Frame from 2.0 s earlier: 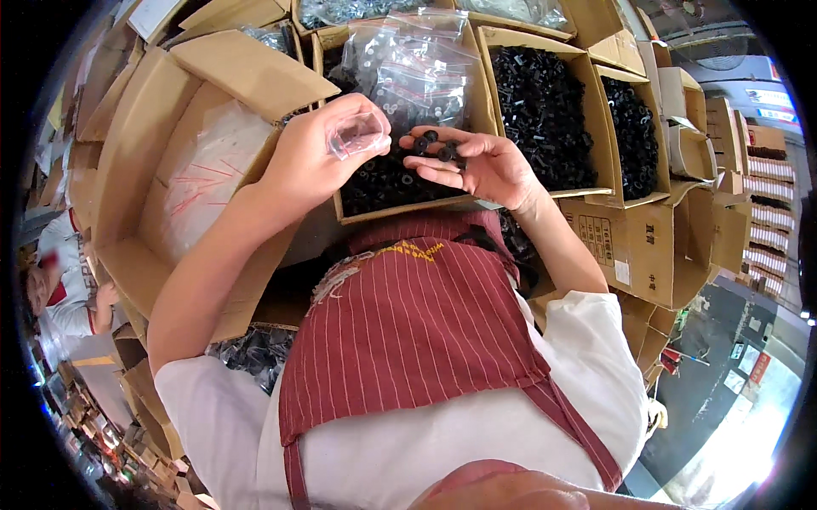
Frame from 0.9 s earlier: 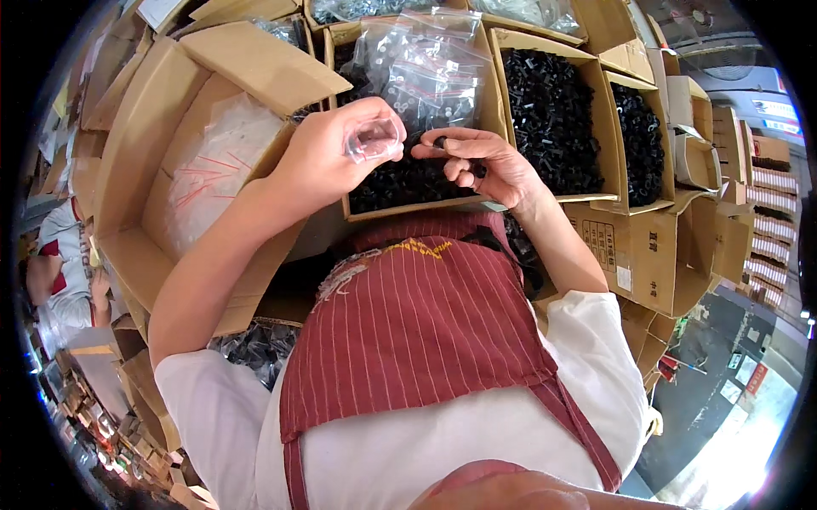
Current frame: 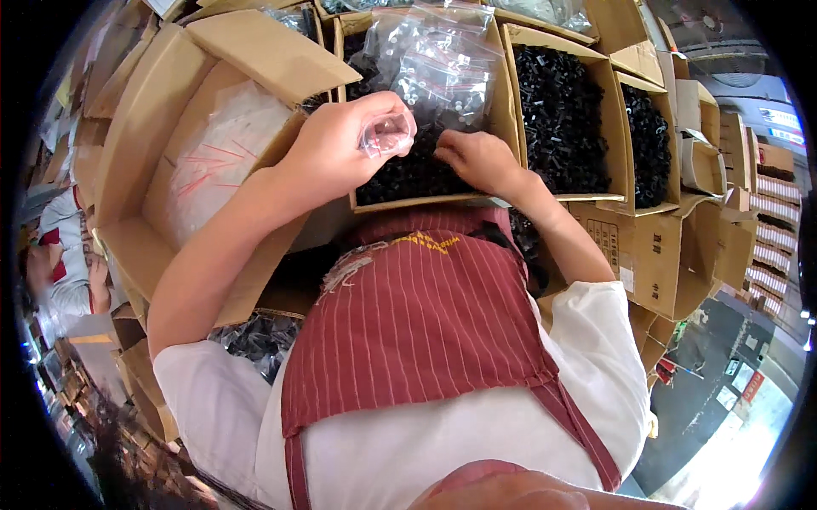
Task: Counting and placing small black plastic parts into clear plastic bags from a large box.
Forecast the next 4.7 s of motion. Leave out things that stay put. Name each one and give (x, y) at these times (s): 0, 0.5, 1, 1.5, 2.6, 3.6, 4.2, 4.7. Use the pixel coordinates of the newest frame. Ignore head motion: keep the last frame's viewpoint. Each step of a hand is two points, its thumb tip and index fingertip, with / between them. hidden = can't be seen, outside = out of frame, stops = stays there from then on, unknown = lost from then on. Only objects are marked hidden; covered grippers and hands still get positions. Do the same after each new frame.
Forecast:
small clear zip bag: (387, 134) (389, 134) (385, 134) (387, 141) (388, 129) (367, 113) (368, 113) (382, 119)
handful of small black plastic parts: (474, 147) (473, 141) (472, 136) hidden (499, 145) (458, 152) (463, 154) (484, 123)
left hand: (401, 145)/(403, 135) (403, 143)/(402, 132) (402, 144)/(402, 135) (400, 149)/(400, 139) (402, 138)/(403, 131) (402, 112)/(411, 103) (404, 113)/(409, 103) (408, 136)/(410, 104)
right hand: (437, 151)/(446, 148) (454, 145)/(449, 147) (487, 109)/(469, 105) (505, 107)/(503, 112) (489, 135)/(491, 141) (478, 156)/(417, 107) (485, 144)/(417, 105) (494, 71)/(467, 80)

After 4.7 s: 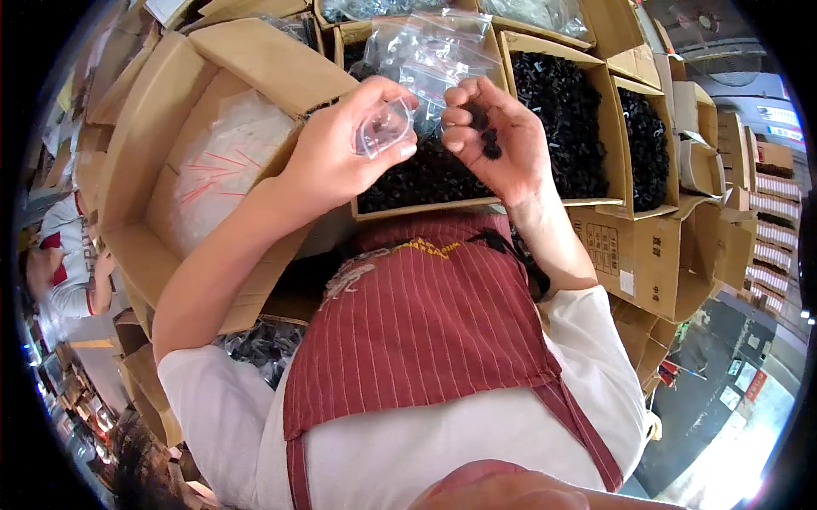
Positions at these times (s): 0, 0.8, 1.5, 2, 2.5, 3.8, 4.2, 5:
small clear zip bag: (384, 127) (389, 126) (433, 119) (437, 107) hidden hidden hidden hidden
small clear zip bag: hidden hidden hidden (226, 102) (345, 98) (406, 154) (406, 139) (389, 122)
handful of small black plastic parts: (484, 131) (386, 135) (423, 134) (422, 126) hidden hidden hidden hidden
left hand: (409, 144)/(412, 113) (427, 159)/(431, 107) (205, 96)/(196, 94) (211, 86)/(207, 89) (312, 36)/(311, 26) (419, 162)/(395, 142) (397, 138)/(411, 104) (419, 164)/(434, 119)
right hand: (493, 79)/(467, 89) (417, 41)/(336, 57) (455, 113)/(447, 102) (488, 85)/(480, 66) (345, 156)/(323, 77) (454, 165)/(438, 117) (457, 190)/(410, 172) (441, 200)/(447, 187)

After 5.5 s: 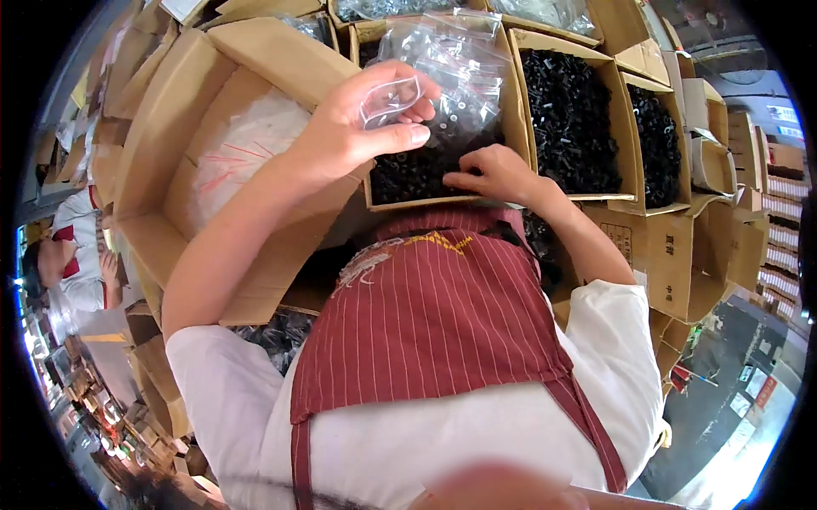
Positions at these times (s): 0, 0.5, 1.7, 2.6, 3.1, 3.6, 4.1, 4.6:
small clear zip bag: (392, 102) (373, 95) (367, 95) (383, 97) (368, 88) (373, 89) (389, 108) (397, 106)
left hand: (422, 137)/(434, 100) (415, 112)/(422, 81) (414, 104)/(423, 79) (421, 134)/(431, 70) (417, 119)/(420, 58) (420, 124)/(428, 63) (429, 133)/(425, 115) (425, 127)/(423, 98)
right hand: (449, 186)/(467, 183) (500, 108)/(457, 120) (484, 148)/(438, 121) (482, 153)/(444, 121) (504, 152)/(445, 115) (480, 138)/(445, 118) (499, 4)/(512, 88) outside/(388, 58)

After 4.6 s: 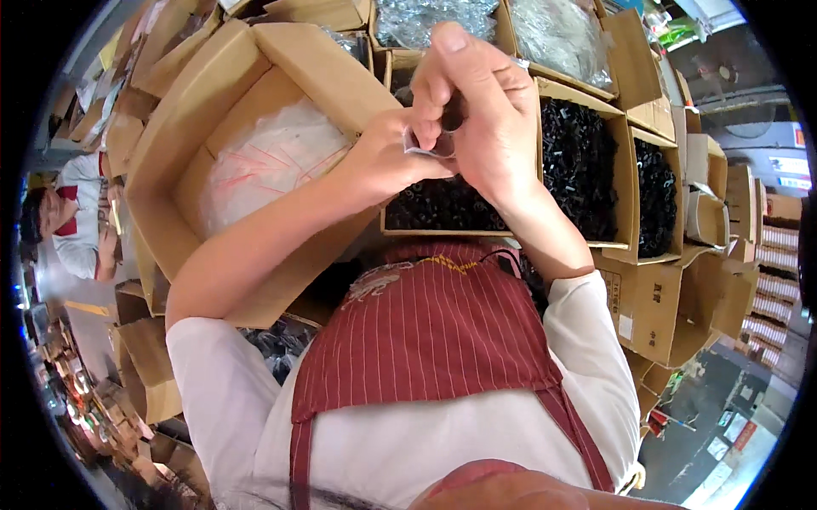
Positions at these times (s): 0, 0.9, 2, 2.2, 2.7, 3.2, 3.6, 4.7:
small clear zip bag: (429, 140) (415, 116) (421, 125) (435, 149) (489, 127) (485, 124) (478, 125) (475, 135)
handful of small black plastic parts: hidden hidden hidden hidden (488, 115) (487, 112) (477, 113) (466, 138)
single black plastic part: hidden hidden (501, 165) (420, 152) hidden hidden hidden hidden
left hand: (451, 165)/(454, 137) (457, 141)/(462, 122) (457, 153)/(464, 127) (458, 171)/(473, 140) (469, 182)/(481, 173) (461, 181)/(475, 159) (463, 184)/(469, 164) (459, 185)/(460, 176)
right hand: (454, 33)/(441, 103) (485, 123)/(471, 125) (491, 180)/(495, 151) (468, 164)/(458, 118) (534, 100)/(519, 101) (537, 101)/(518, 100) (527, 103)/(511, 98) (496, 161)/(495, 103)

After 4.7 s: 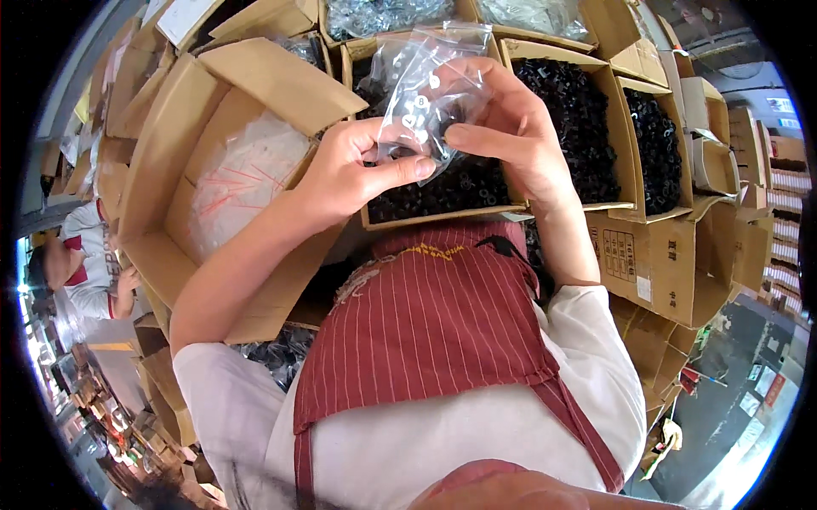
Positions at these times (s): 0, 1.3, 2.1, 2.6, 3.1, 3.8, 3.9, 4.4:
small clear zip bag: hidden hidden hidden hidden hidden (334, 103) (357, 109) (426, 161)
handful of small black plastic parts: (421, 117) (443, 134) hidden hidden hidden hidden hidden hidden
pile of filled clear zip bags: (421, 61) (437, 92) (429, 63) (425, 67) (423, 58) (430, 61) stops
left hand: (426, 168)/(427, 159) (413, 122)/(445, 52) (410, 40)/(409, 26) (244, 47)/(244, 36) (260, 145)/(257, 147) (323, 136)/(297, 124) (344, 145)/(312, 120) (417, 148)/(413, 143)
right hand: (455, 136)/(444, 74) (472, 108)/(464, 73) (463, 56)/(440, 25) (501, 75)/(493, 41) (457, 110)/(439, 100) (368, 121)/(358, 107) (402, 109)/(395, 98) (441, 142)/(440, 128)

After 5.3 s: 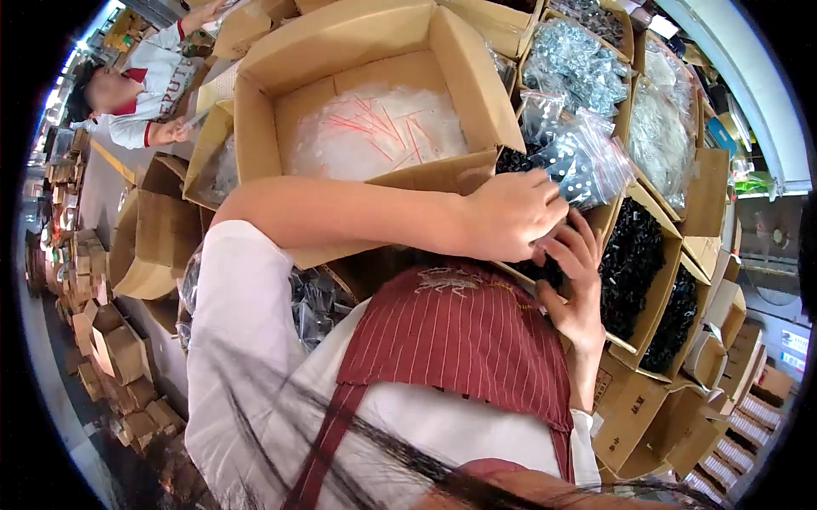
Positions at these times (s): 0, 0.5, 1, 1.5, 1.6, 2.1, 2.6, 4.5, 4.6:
small clear zip bag: (551, 232) (539, 209) (527, 237) (531, 205) (531, 205) (532, 204) (531, 203) (573, 193) (575, 181)
handful of small black plastic parts: hidden hidden hidden (564, 235) (563, 237) (560, 240) (562, 241) (568, 203) (571, 187)
left hand: (544, 247)/(547, 217) (519, 215)/(535, 202) (514, 260)/(533, 242) (533, 234)/(551, 212) (532, 234)/(552, 212) (533, 232)/(554, 211) (534, 231)/(554, 211) (543, 200)/(564, 181) (538, 147)/(555, 136)
right hand: (550, 286)/(542, 242) (524, 239)/(540, 232) (544, 229)/(543, 239) (599, 223)/(560, 212) (594, 228)/(558, 214) (567, 245)/(553, 218) (572, 247)/(553, 218) (606, 197)/(605, 189) (604, 177)/(603, 169)

